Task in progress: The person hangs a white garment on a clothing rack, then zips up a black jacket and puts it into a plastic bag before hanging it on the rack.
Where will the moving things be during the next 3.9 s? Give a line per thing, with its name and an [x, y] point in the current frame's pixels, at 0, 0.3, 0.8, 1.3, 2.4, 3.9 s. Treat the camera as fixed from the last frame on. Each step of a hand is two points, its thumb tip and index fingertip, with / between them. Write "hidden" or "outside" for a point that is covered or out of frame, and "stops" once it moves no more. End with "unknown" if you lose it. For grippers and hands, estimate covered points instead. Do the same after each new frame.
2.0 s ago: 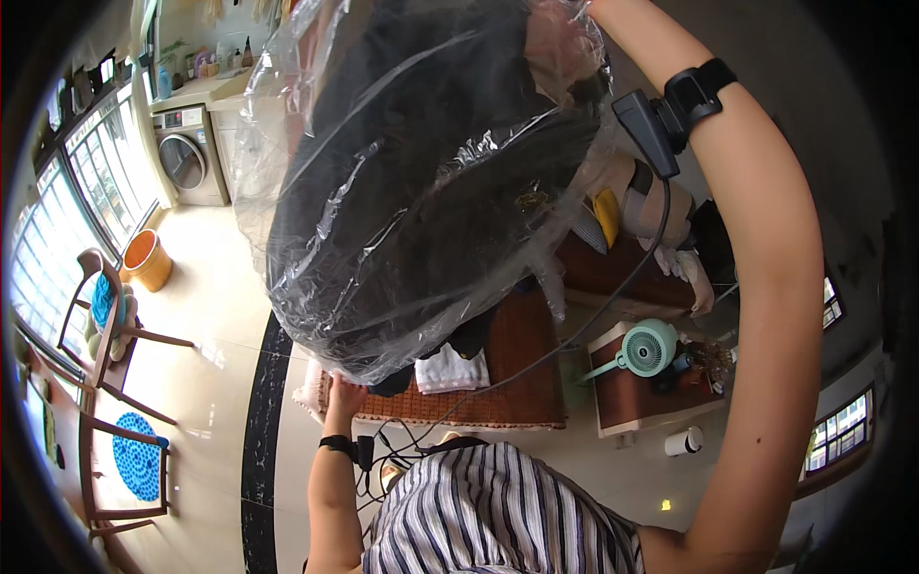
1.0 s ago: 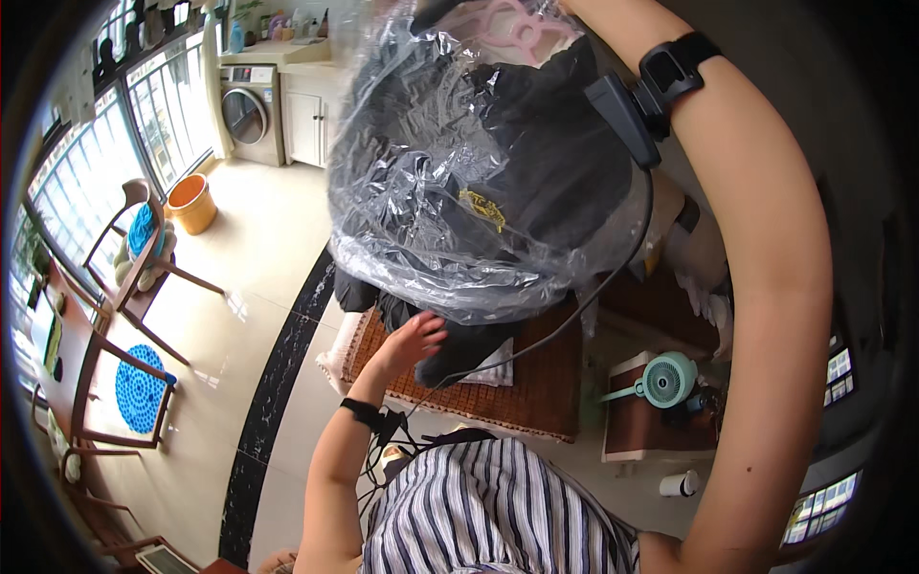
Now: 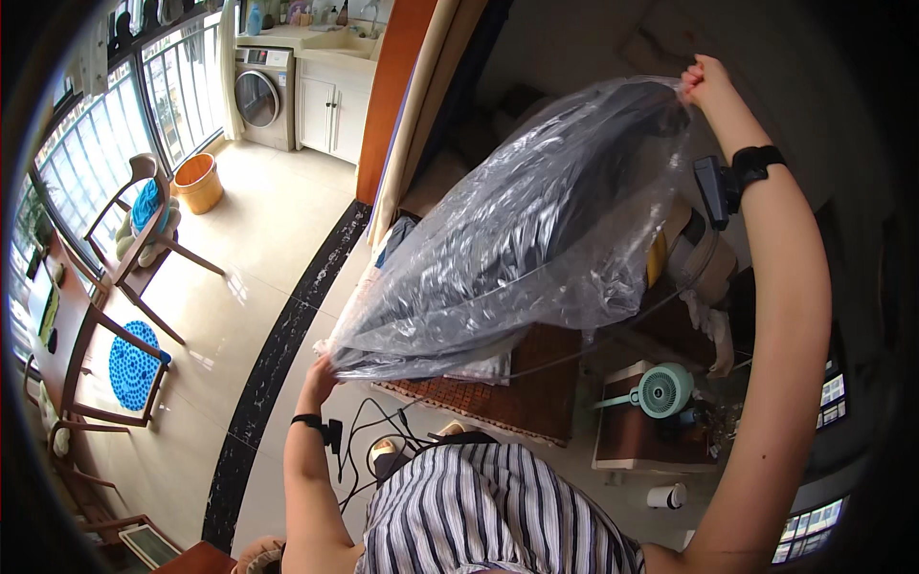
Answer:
black jacket on pink hanger in clear plastic bag: [524, 230] [556, 242] [583, 295] [541, 265] [572, 206] [511, 281]
left hand: [328, 350]/[341, 346] [352, 364]/[357, 367] [332, 379]/[336, 380] [328, 365]/[326, 362] [385, 342]/[386, 346] [565, 383]/[566, 367]
right hand: [691, 46]/[696, 53] [712, 28]/[721, 44] [755, 121]/[770, 142] [705, 82]/[703, 91] outside/[751, 7] [625, 271]/[622, 282]

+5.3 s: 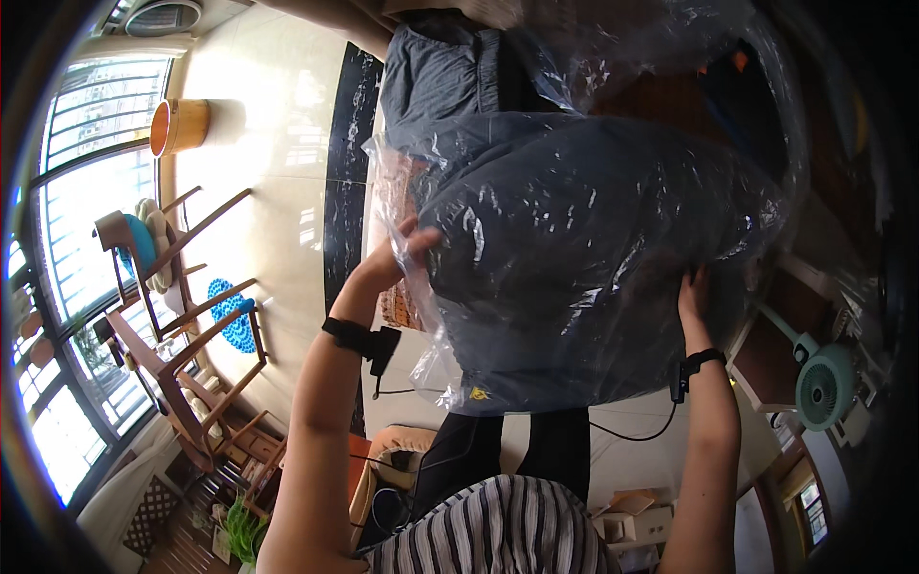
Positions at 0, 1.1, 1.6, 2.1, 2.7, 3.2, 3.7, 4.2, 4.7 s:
black jacket on pink hanger in clear plastic bag: [582, 251] [565, 245] [574, 255] [591, 247] [646, 268] [673, 271] [644, 253] [668, 286] outside
left hand: [419, 240]/[439, 219] [413, 292]/[424, 289] [401, 331]/[412, 338] [420, 261]/[390, 234] [516, 164]/[512, 123] [704, 269]/[717, 247] [513, 256]/[518, 222] [406, 319]/[393, 287] [176, 396]/[168, 371]
right hand: [687, 263]/[703, 256] [640, 263]/[665, 242] [619, 268]/[641, 245] [504, 328]/[512, 297] [694, 352]/[713, 358] [686, 325]/[703, 331] [710, 270]/[707, 281] [736, 339]/[748, 339] outside

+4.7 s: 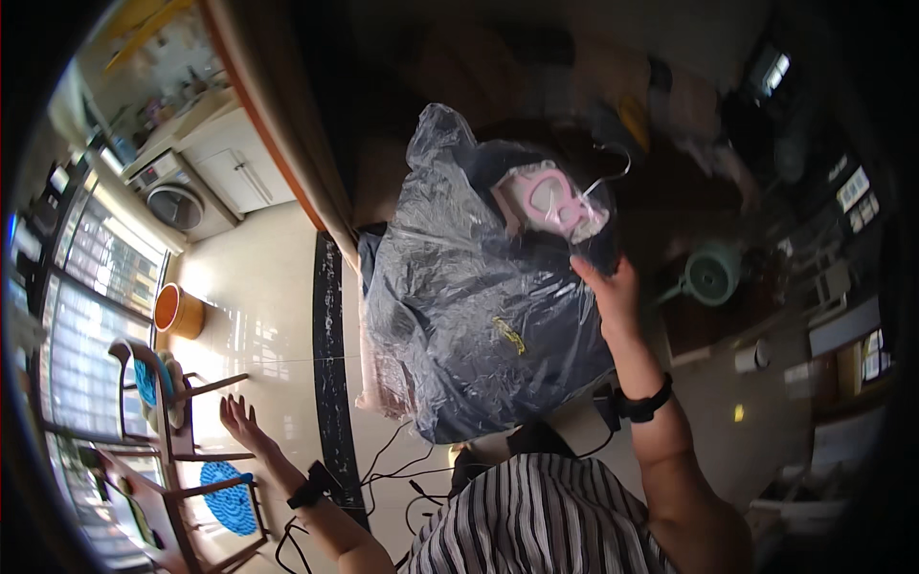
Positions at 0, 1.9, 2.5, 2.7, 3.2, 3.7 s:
black jacket on pink hanger in clear plastic bag: [481, 294] [545, 317] [578, 314] [545, 322] [606, 322] [685, 257]
left hand: [230, 400]/[222, 393] [487, 292]/[470, 218] [400, 300]/[380, 251] [298, 297]/[301, 293] [607, 266]/[591, 259] [659, 68]/[649, 89]
right hand: [575, 254]/[586, 239] [606, 273]/[618, 250] [632, 288]/[641, 265] [620, 291]/[629, 267] [600, 310]/[613, 283] [643, 313]/[683, 289]

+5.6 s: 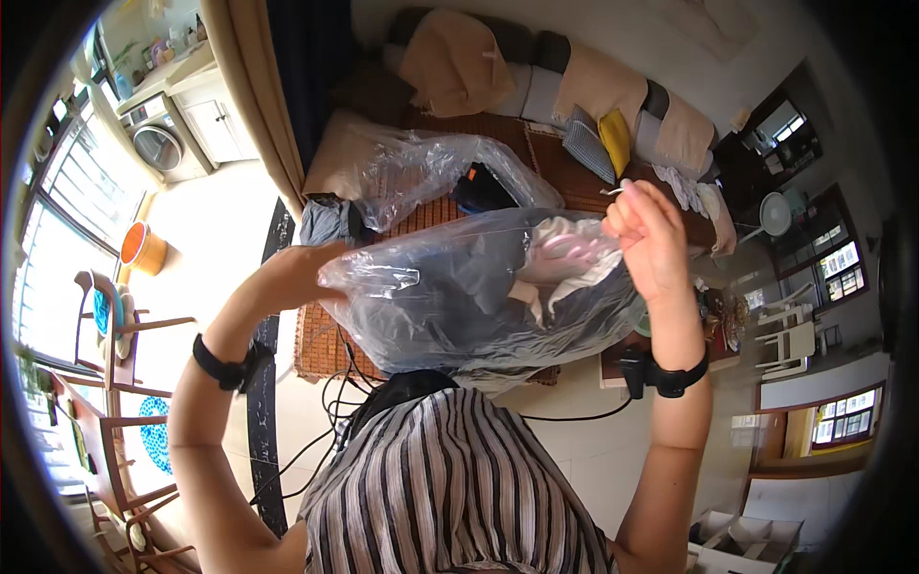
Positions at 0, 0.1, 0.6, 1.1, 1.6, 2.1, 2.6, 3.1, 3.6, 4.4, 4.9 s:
black jacket on pink hanger in clear plastic bag: [467, 294] [464, 281] [524, 222] [632, 274] [642, 522] [643, 573] [709, 545] [761, 505] [790, 475] [807, 457] [813, 449]
left hand: [350, 282]/[355, 242] [309, 253]/[312, 249] [294, 153]/[311, 139] [421, 98]/[456, 105] [561, 323]/[556, 328] [661, 436]/[648, 440] [725, 501]/[720, 501] [755, 520]/[756, 520] [792, 485]/[789, 486] [818, 453]/[816, 452] [822, 448]/[820, 448]
right hand: [632, 183]/[644, 210] [661, 163]/[678, 197] [802, 116]/[811, 154] [871, 330]/[860, 367] [738, 569]/outside outside outside [757, 520]/[752, 522] [788, 481]/[787, 486] [795, 472]/[798, 474] [804, 464]/[804, 467]

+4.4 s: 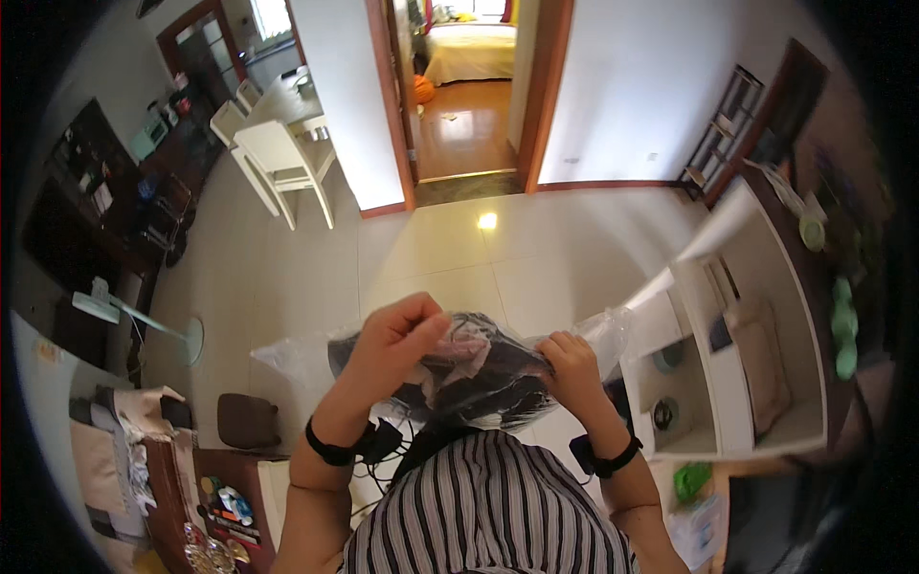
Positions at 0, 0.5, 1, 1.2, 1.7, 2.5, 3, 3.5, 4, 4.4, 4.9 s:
black jacket on pink hanger in clear plastic bag: [459, 373] [470, 126] [485, 60] [480, 49] [476, 24] [473, 15] [465, 10] [450, 5] [438, 1] [425, 2] [405, 1]
left hand: [445, 315]/[438, 332] [474, 95]/[471, 105] [479, 47]/[478, 53] [475, 39]/[475, 43] [481, 14]/[480, 18] [439, 17]/[440, 19] [436, 18]/[436, 20] [436, 13]/[430, 12] [426, 6]/[420, 3] [418, 3]/[409, 0] outside
right hand: [530, 364]/[542, 348] [522, 165]/[532, 157] [513, 91]/[521, 88] [506, 74]/[513, 72] [504, 44]/[507, 41] [499, 20]/[501, 19] [485, 7]/[487, 5] outside outside outside outside

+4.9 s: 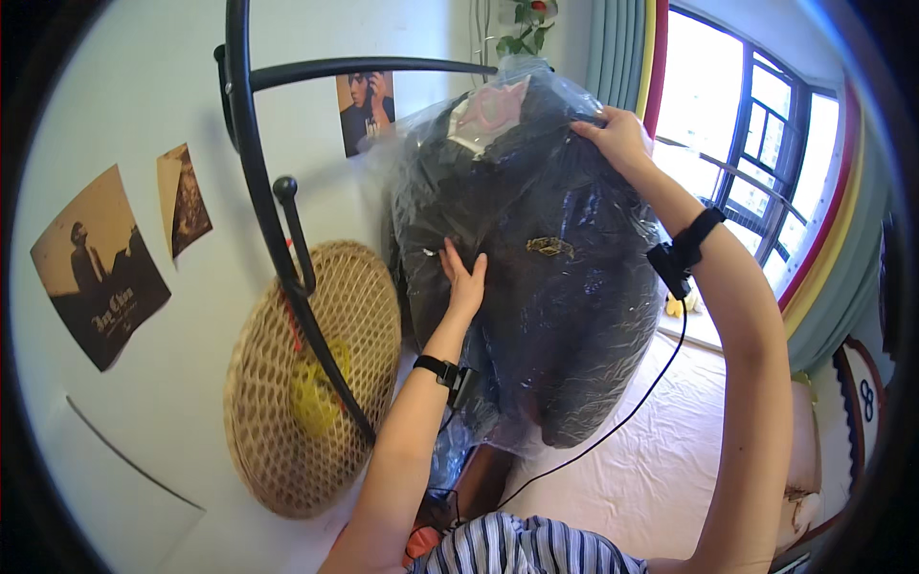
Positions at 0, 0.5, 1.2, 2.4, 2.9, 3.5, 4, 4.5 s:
black jacket on pink hanger in clear plastic bag: [524, 258] [498, 252] [458, 263] [450, 250] [452, 254] [466, 284] stops
left hand: [485, 249]/[446, 233] [443, 249]/[410, 234] [440, 220]/[392, 192] [461, 425]/[471, 410] [451, 436]/[462, 419] [477, 442]/[475, 431] [497, 518]/[487, 524] outside
right hand: [575, 122]/[590, 117] [525, 104]/[541, 102] [502, 161]/[523, 129] [524, 395]/[536, 397] [515, 394]/[515, 394] [536, 492]/[530, 496] [548, 498]/[544, 500] [455, 565]/[456, 564]

